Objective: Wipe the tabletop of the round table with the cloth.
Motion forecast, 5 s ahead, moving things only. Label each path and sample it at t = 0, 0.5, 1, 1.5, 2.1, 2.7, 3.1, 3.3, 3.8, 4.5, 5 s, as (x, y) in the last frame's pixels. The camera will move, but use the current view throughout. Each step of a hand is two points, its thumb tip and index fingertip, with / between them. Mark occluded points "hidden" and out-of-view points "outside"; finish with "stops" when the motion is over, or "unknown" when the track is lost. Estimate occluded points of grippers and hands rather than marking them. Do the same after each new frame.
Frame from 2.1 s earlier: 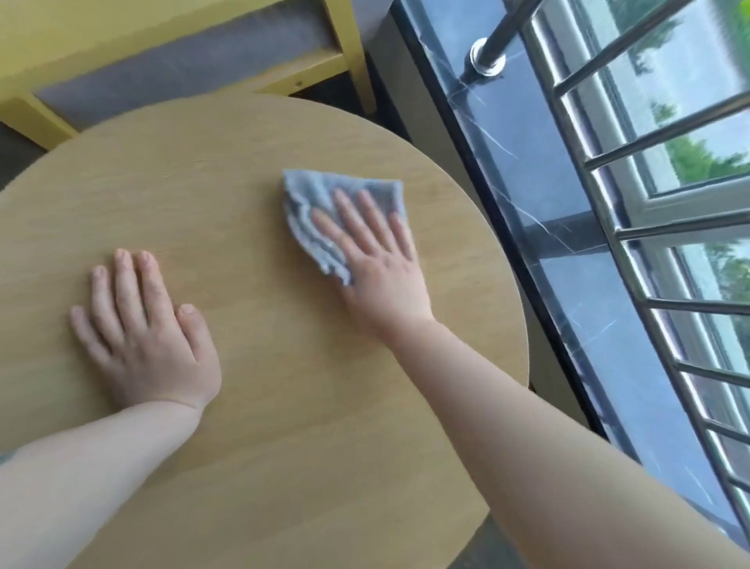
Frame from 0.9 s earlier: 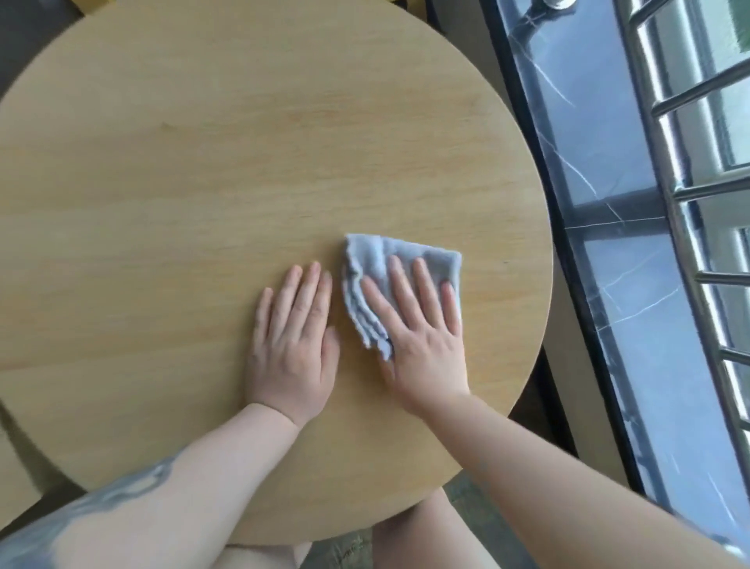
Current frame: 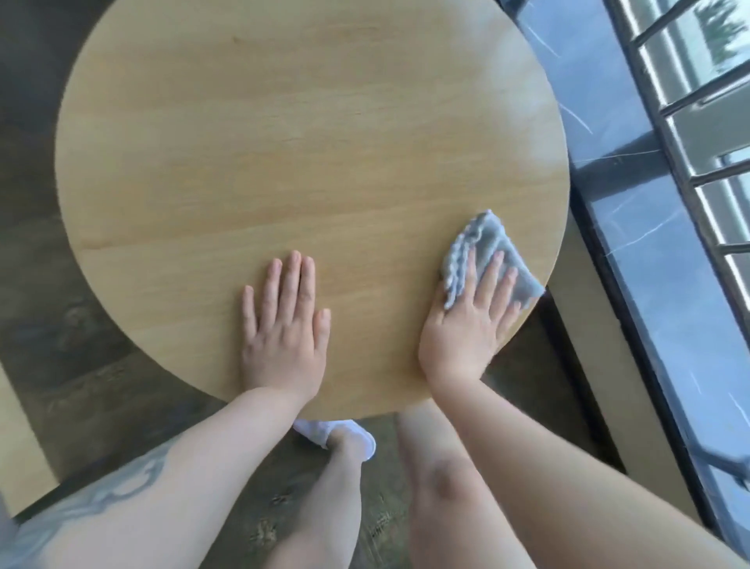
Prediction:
folded light blue-gray cloth: (490, 269) (404, 337) (524, 212) (487, 198) (438, 235) (417, 327) (329, 346) (378, 284) (351, 315) (422, 295) (294, 330)
left hand: (318, 310)/(300, 263) (346, 353)/(318, 305) (375, 313)/(343, 274) (396, 214)/(376, 171) (379, 224)/(357, 177) (276, 305)/(262, 258) (238, 323)/(237, 271) (241, 317)/(237, 267) (242, 318)/(239, 269) (238, 303)/(220, 258) (218, 300)/(213, 253)
right hand: (450, 296)/(474, 247) (415, 370)/(384, 327) (482, 246)/(501, 193) (497, 239)/(465, 193) (437, 278)/(406, 235) (382, 366)/(388, 308) (312, 406)/(302, 337) (374, 325)/(372, 293) (334, 347)/(352, 281) (399, 342)/(403, 273) (287, 378)/(265, 315)

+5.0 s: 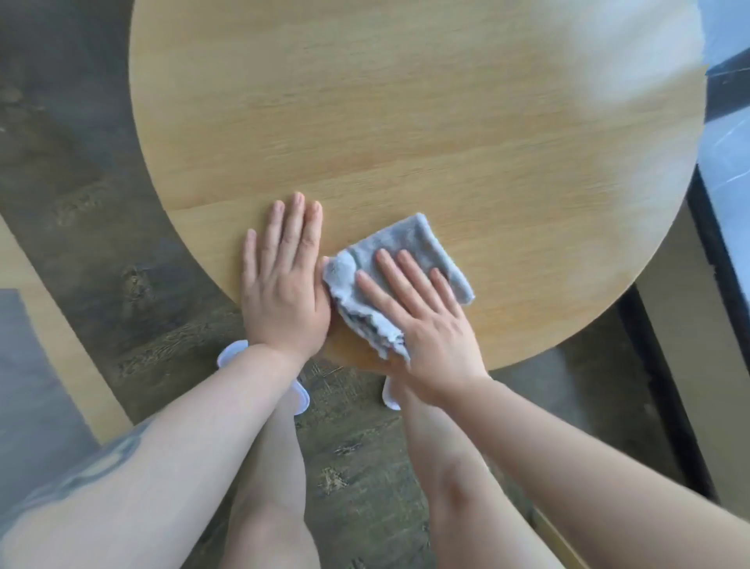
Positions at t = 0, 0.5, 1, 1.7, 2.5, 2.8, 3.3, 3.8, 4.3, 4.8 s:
folded light blue-gray cloth: (396, 284) (446, 284) (286, 237) (350, 256) (256, 157) (327, 156) (185, 56) (254, 62) (437, 53) outside
left hand: (318, 255)/(308, 204) (245, 232)/(241, 176) (236, 224)/(234, 164) (186, 132)/(180, 74) (175, 34)/outside outside outside outside outside outside
right hand: (389, 335)/(368, 269) (400, 302)/(450, 257) (257, 281)/(275, 207) (296, 294)/(332, 214) (198, 198)/(232, 107) (278, 178)/(336, 126) (126, 100)/(160, 17) (243, 107)/(274, 40) (393, 81)/(439, 40) outside

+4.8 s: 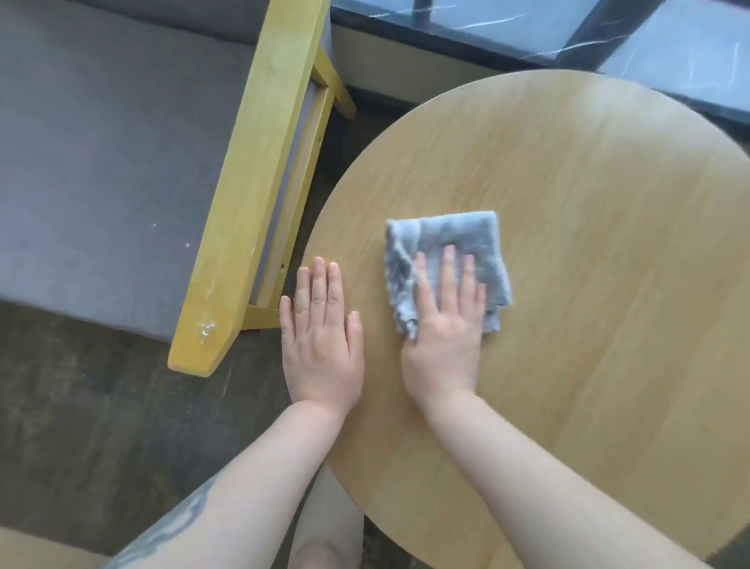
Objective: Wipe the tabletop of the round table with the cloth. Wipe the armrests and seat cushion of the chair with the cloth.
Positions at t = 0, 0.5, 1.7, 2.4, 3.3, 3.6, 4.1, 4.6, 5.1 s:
folded light blue-gray cloth: (446, 272) (362, 185) (500, 237) (466, 333) (549, 438) (533, 374) (479, 453) (371, 374) (384, 347)
left hand: (348, 313)/(325, 267) (339, 285)/(319, 245) (419, 386)/(412, 337) (376, 429)/(354, 383) (380, 393)/(386, 330) (383, 375)/(394, 317) (395, 285)/(415, 233) (357, 293)/(388, 243) (330, 234)/(371, 197)
right hand: (421, 313)/(425, 252) (388, 224)/(352, 173) (476, 298)/(482, 223) (454, 392)/(447, 321) (498, 451)/(541, 422) (488, 388)/(527, 339) (433, 421)/(495, 421) (326, 383)/(372, 338) (344, 360)/(380, 310)

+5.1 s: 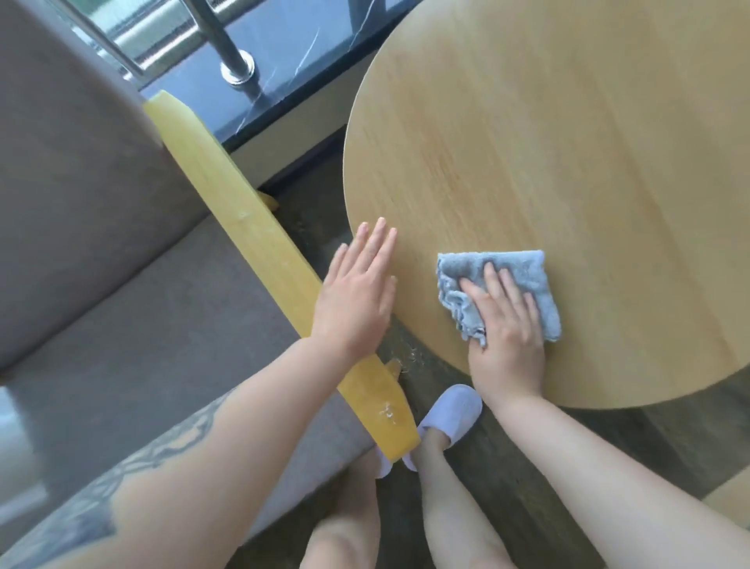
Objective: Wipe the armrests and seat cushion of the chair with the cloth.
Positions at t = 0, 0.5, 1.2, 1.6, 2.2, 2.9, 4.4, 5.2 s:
folded light blue-gray cloth: (498, 297) (345, 337) (332, 379) (383, 449) (369, 366) (362, 393) (341, 337) (315, 313)
left hand: (392, 268)/(389, 218) (285, 284)/(267, 239) (281, 286)/(265, 241) (316, 304)/(286, 254) (322, 306)/(294, 258) (323, 329)/(313, 278) (263, 273)/(235, 225) (234, 277)/(238, 230)
right hand: (483, 335)/(468, 279) (344, 384)/(314, 321) (306, 417)/(326, 355) (338, 482)/(373, 417) (371, 392)/(372, 340) (327, 428)/(343, 368) (328, 392)/(319, 322) (305, 363)/(290, 297)

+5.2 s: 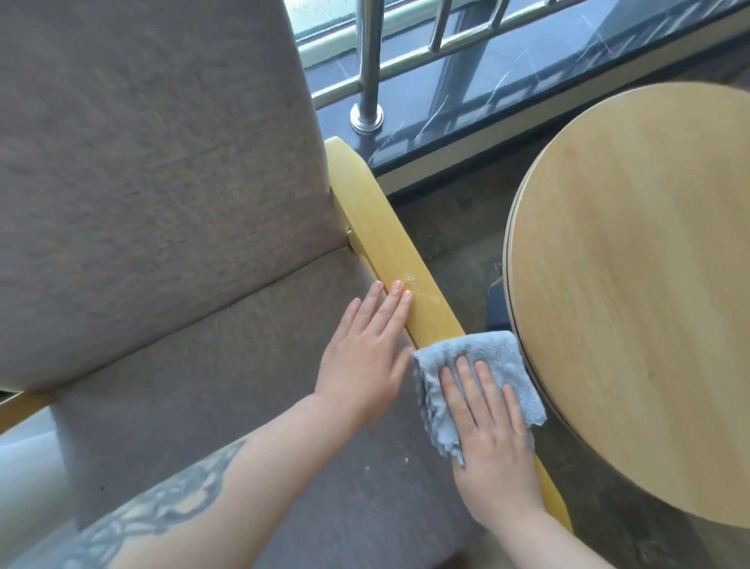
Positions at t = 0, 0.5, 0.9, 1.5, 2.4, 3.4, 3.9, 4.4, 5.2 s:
folded light blue-gray cloth: (478, 391) (473, 382) (479, 394) (437, 321) (404, 270) (374, 204) (362, 172) (371, 187) (375, 180)
left hand: (408, 343)/(405, 291) (376, 202)/(365, 161) (380, 204)/(367, 160) (303, 81)/(274, 56) (303, 62)/(273, 55) (290, 84)/(297, 57) (285, 92)/(305, 65) (286, 128)/(321, 99) (287, 146)/(322, 115)
right hand: (460, 443)/(450, 369) (464, 432)/(451, 359) (458, 430)/(448, 366) (432, 377)/(415, 308) (390, 324)/(373, 257) (367, 242)/(359, 184) (350, 195)/(353, 146) (357, 225)/(349, 176) (364, 219)/(355, 165)

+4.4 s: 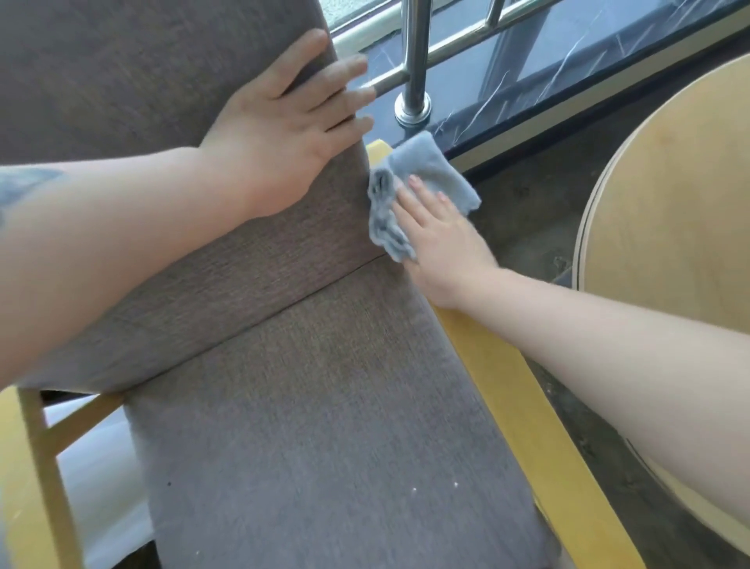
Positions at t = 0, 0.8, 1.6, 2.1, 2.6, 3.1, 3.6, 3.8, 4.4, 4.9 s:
folded light blue-gray cloth: (420, 196) (424, 187) (419, 185) (421, 283) (516, 356) (563, 438) (649, 534) (622, 516) (590, 511) (564, 519)
left hand: (326, 141)/(364, 104) (327, 159)/(365, 122) (334, 174)/(381, 143) (301, 199)/(342, 149) (445, 262)/(448, 214) (502, 373)/(496, 317) (515, 397)/(497, 346) (546, 435)/(525, 382) (530, 443)/(528, 386) (533, 475)/(526, 415)
right hand: (404, 238)/(395, 184) (412, 230)/(401, 172) (397, 230)/(395, 169) (404, 330)/(411, 266) (492, 401)/(509, 335) (525, 487)/(544, 417) (642, 555)/(610, 544) (587, 555)/(605, 489) outside/(554, 508) (586, 562)/(559, 531)

